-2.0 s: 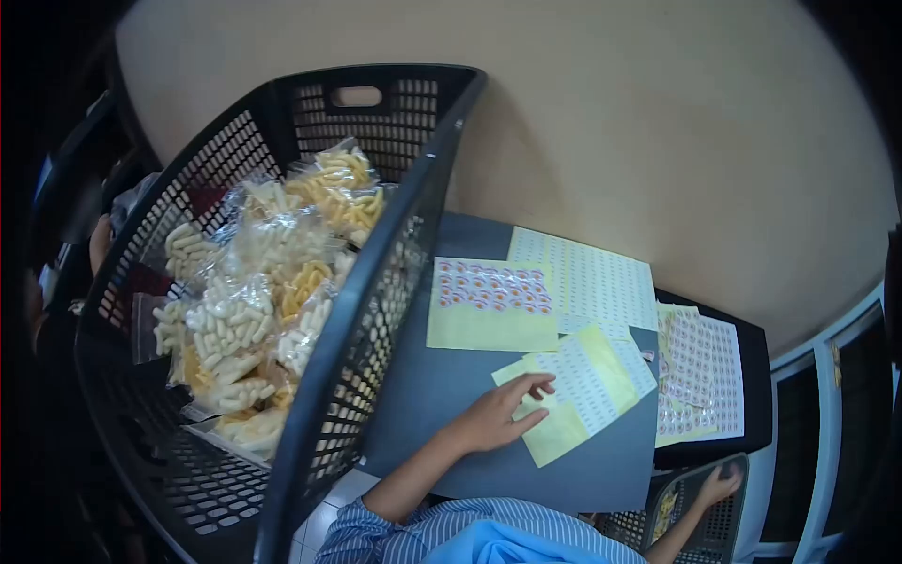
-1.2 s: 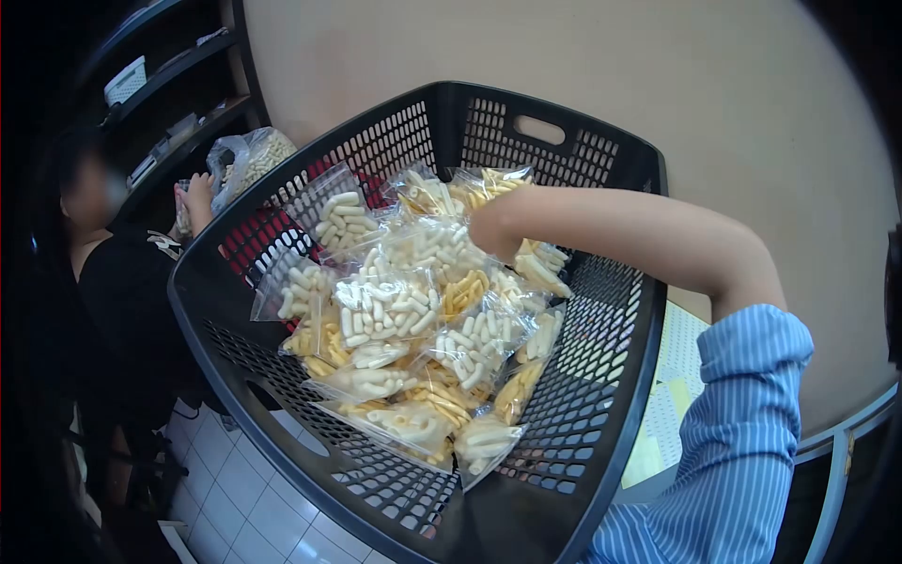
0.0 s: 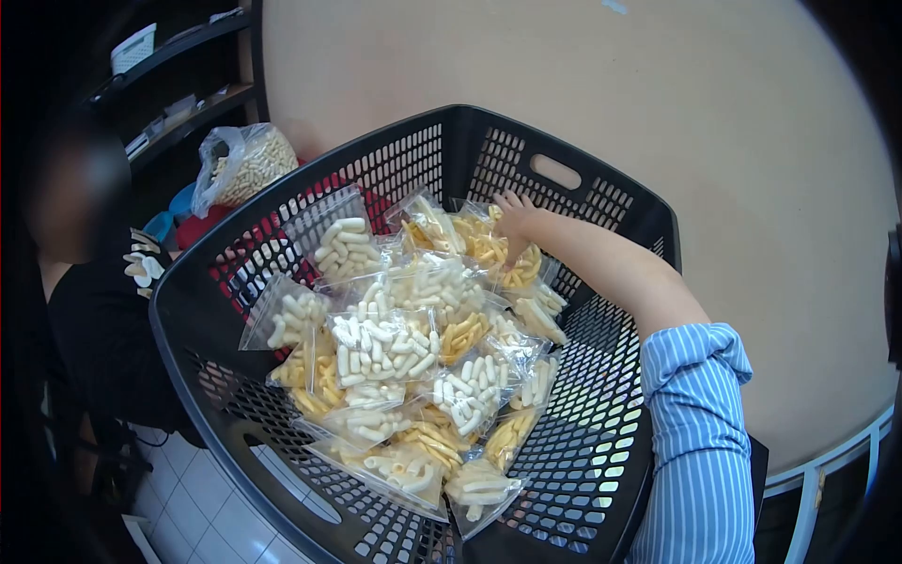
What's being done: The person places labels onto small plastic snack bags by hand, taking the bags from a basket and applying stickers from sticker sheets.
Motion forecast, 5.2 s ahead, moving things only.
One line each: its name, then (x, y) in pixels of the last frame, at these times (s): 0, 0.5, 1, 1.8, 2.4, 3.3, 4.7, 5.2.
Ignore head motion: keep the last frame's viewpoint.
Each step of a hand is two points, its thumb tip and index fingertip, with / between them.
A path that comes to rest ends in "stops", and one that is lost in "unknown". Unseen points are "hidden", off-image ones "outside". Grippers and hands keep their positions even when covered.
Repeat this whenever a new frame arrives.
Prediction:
large black plastic basket: (423, 343) (423, 343) (423, 343) (423, 343) (423, 343) (423, 343) (434, 317) (430, 326)
bunch of yellow snack bags: (496, 247) (492, 252) (485, 246) (553, 163) (725, 359) (561, 448) stops
left hand: (332, 310)/(334, 286) (300, 264)/(303, 241) (279, 241)/(283, 220) (183, 206)/(187, 184) (260, 179)/(306, 167) outside/(203, 515) (139, 328)/(172, 317) (140, 335)/(172, 322)
right hand: (510, 276)/(496, 237) (507, 285)/(501, 244) (504, 285)/(509, 248) (565, 177)/(569, 151) (725, 405)/(729, 370) (635, 432)/(671, 398) (485, 233)/(472, 207) (474, 225)/(489, 196)

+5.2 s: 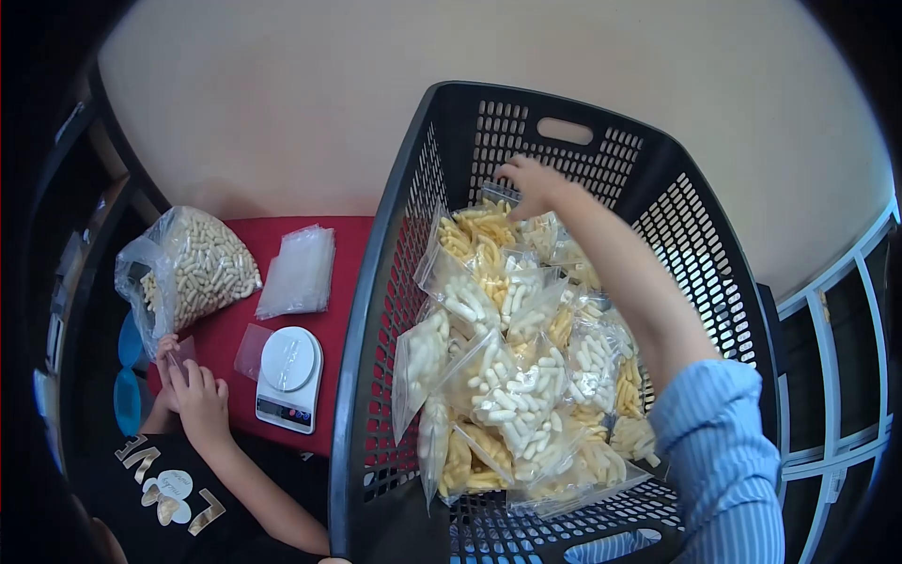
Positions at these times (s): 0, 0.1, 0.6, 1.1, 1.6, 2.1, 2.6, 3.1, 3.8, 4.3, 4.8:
large black plastic basket: (543, 345) (541, 344) (541, 334) (542, 333) (534, 334) (552, 365) (553, 353) (550, 338) stops
clear bag of yellow snack sticks: (489, 221) (489, 221) (513, 190) (512, 240) (501, 251) (828, 140) (804, 310) (690, 269) (643, 273) (675, 309) (706, 309)
clear bag of yellow snack sticks: (457, 240) (457, 240) (457, 240) (457, 240) (462, 231) (784, 137) (777, 319) (659, 281) (616, 276) (650, 275) (650, 275)
left hand: outside outside outside outside outside outside outside (677, 450)/(679, 431) (672, 417)/(672, 402) (677, 409)/(676, 394) (699, 390)/(702, 372)
right hand: (512, 218)/(509, 179) (494, 217)/(496, 179) (530, 179)/(533, 167) (505, 192)/(493, 197) (477, 199)/(470, 208) (818, 87)/(798, 85) (809, 265)/(800, 266) (692, 245)/(683, 250) (648, 250)/(643, 251) (680, 312)/(684, 279) (708, 319)/(710, 294)

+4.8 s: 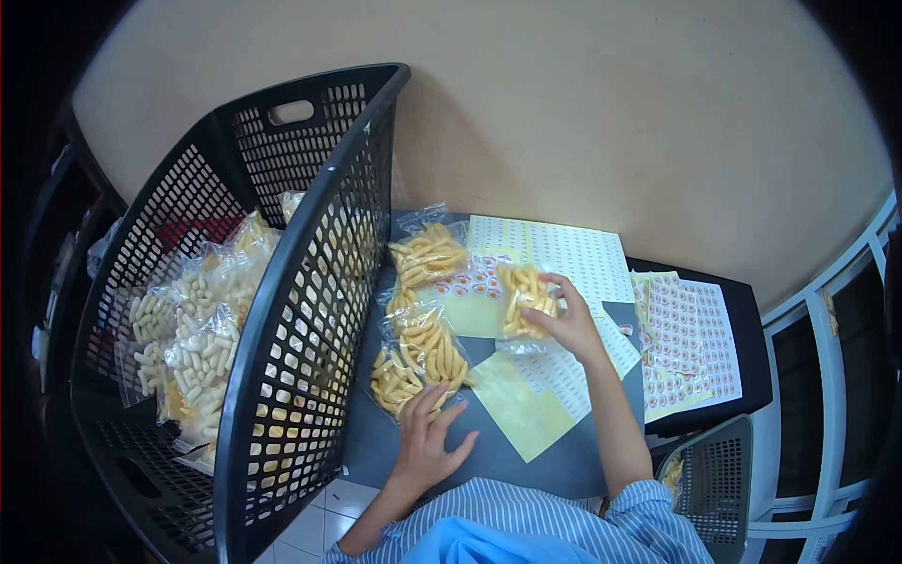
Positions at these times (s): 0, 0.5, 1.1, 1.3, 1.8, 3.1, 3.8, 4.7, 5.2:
clear bag of yellow snack sticks: (524, 302) (525, 398) (516, 406) (518, 408) (521, 413) (517, 396) (532, 384) (510, 388) (476, 429)
left hand: (468, 430)/(461, 403) (518, 371)/(517, 368) (522, 396)/(494, 342) (527, 397)/(498, 342) (532, 399)/(484, 333) (525, 375)/(489, 328) (511, 365)/(476, 316) (507, 381)/(481, 334) (454, 388)/(451, 365)
right hand: (524, 319)/(545, 280) (572, 368)/(553, 353) (533, 397)/(539, 386) (534, 398)/(540, 389) (539, 402)/(546, 390) (539, 377)/(544, 371) (572, 359)/(569, 357) (538, 384)/(542, 387) (534, 344)/(537, 342)

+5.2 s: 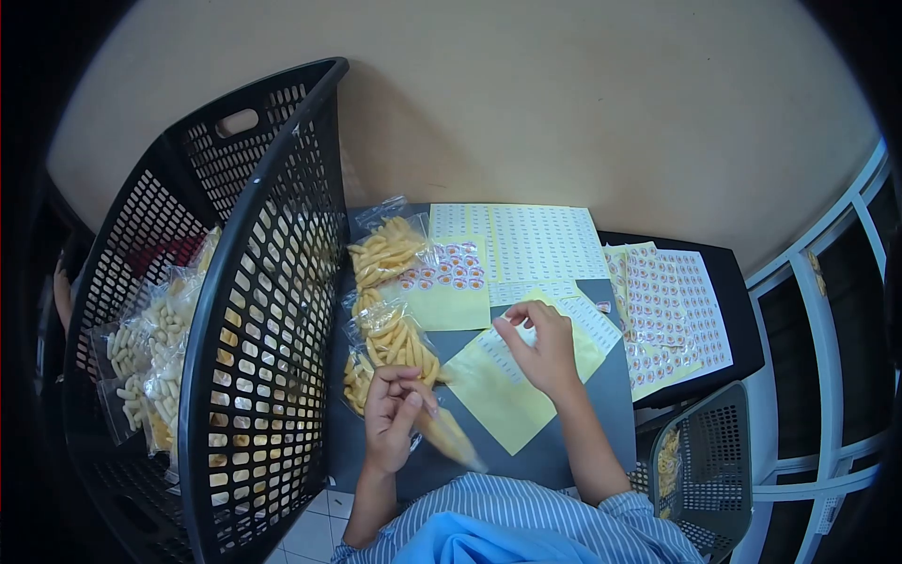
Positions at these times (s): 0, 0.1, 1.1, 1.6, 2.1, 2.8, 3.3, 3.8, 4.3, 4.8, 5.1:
clear bag of yellow snack sticks: (447, 433) (440, 436) (485, 426) (466, 452) (442, 475) (450, 464) (437, 465) (433, 464) (427, 460) (412, 468) (401, 468)
yellow sheet of round logo stickers: (443, 285) (443, 285) (521, 302) (491, 342) (486, 348) (480, 335) (481, 336) (483, 339) (482, 346) (487, 360) (491, 371)
round logo sticker: hidden hidden hidden (485, 355) (485, 355) (494, 359) (490, 361) (488, 363) (486, 369) (484, 379) (483, 388)
left hand: (419, 393)/(413, 368) (412, 389)/(420, 368) (428, 335)/(472, 325) (404, 368)/(434, 332) (413, 387)/(436, 350) (431, 374)/(446, 343) (405, 357)/(437, 330) (405, 354)/(440, 330) (420, 369)/(443, 338) (408, 362)/(434, 346) (407, 360)/(436, 347)
right hand: (500, 336)/(504, 333) (478, 318)/(500, 302) (612, 303)/(606, 266) (590, 354)/(600, 307) (582, 354)/(592, 315) (504, 360)/(496, 339) (500, 362)/(489, 345) (499, 362)/(493, 349) (497, 367)/(496, 359) (499, 376)/(491, 363) (503, 387)/(495, 373)

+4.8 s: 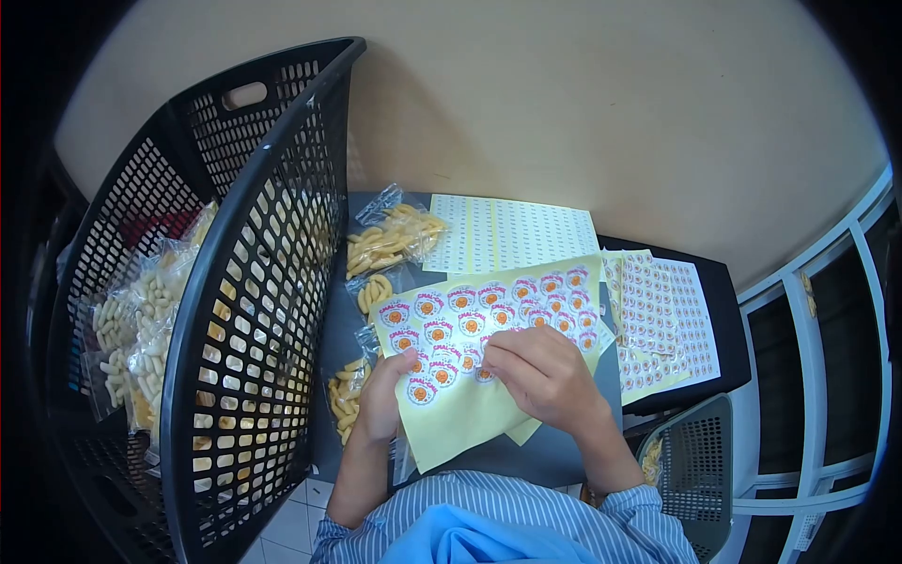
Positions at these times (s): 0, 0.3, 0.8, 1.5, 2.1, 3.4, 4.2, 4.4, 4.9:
clear bag of yellow snack sticks: (403, 460) (392, 460) (388, 460) hidden hidden (417, 422) (465, 414) (486, 402) (489, 391)
yellow sheet of round logo stickers: (486, 352) (491, 365) (496, 369) (497, 369) (498, 369) (503, 295) (473, 283) stops
round logo sticker: (483, 372) (482, 381) (487, 384) (495, 395) (502, 400) (637, 275) (586, 332) (569, 349) (522, 393)
right hand: (499, 370)/(493, 356) (502, 381)/(496, 366) (514, 392)/(504, 380) (524, 402)/(514, 398) (527, 405)/(521, 404) (582, 313)/(634, 279) (504, 444)/(550, 348) (508, 402)/(564, 347) (552, 374)/(554, 366)

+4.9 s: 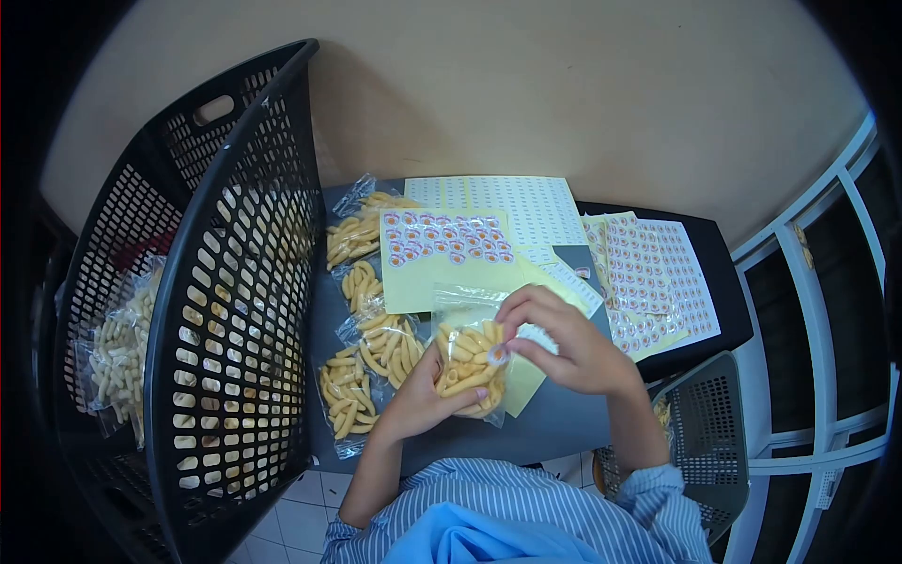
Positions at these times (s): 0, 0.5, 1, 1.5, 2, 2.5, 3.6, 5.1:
clear bag of yellow snack sticks: (469, 360) (473, 361) (475, 357) (467, 355) (474, 354) (439, 363) (461, 332) (476, 321)
round logo sticker: (498, 355) (482, 363) (476, 361) (471, 362) (475, 367) (430, 370) (448, 327) hidden
left hand: (486, 390)/(470, 336) (491, 389)/(471, 329) (490, 388)/(471, 324) (469, 365)/(456, 326) (465, 350)/(464, 332) (441, 375)/(429, 348) (450, 327)/(469, 322) (485, 349)/(456, 304)
right hand: (524, 333)/(526, 324) (496, 353)/(496, 346) (489, 348)/(485, 338) (490, 352)/(518, 286) (487, 373)/(526, 312) (535, 369)/(567, 323) (512, 345)/(519, 330) (459, 325)/(463, 323)

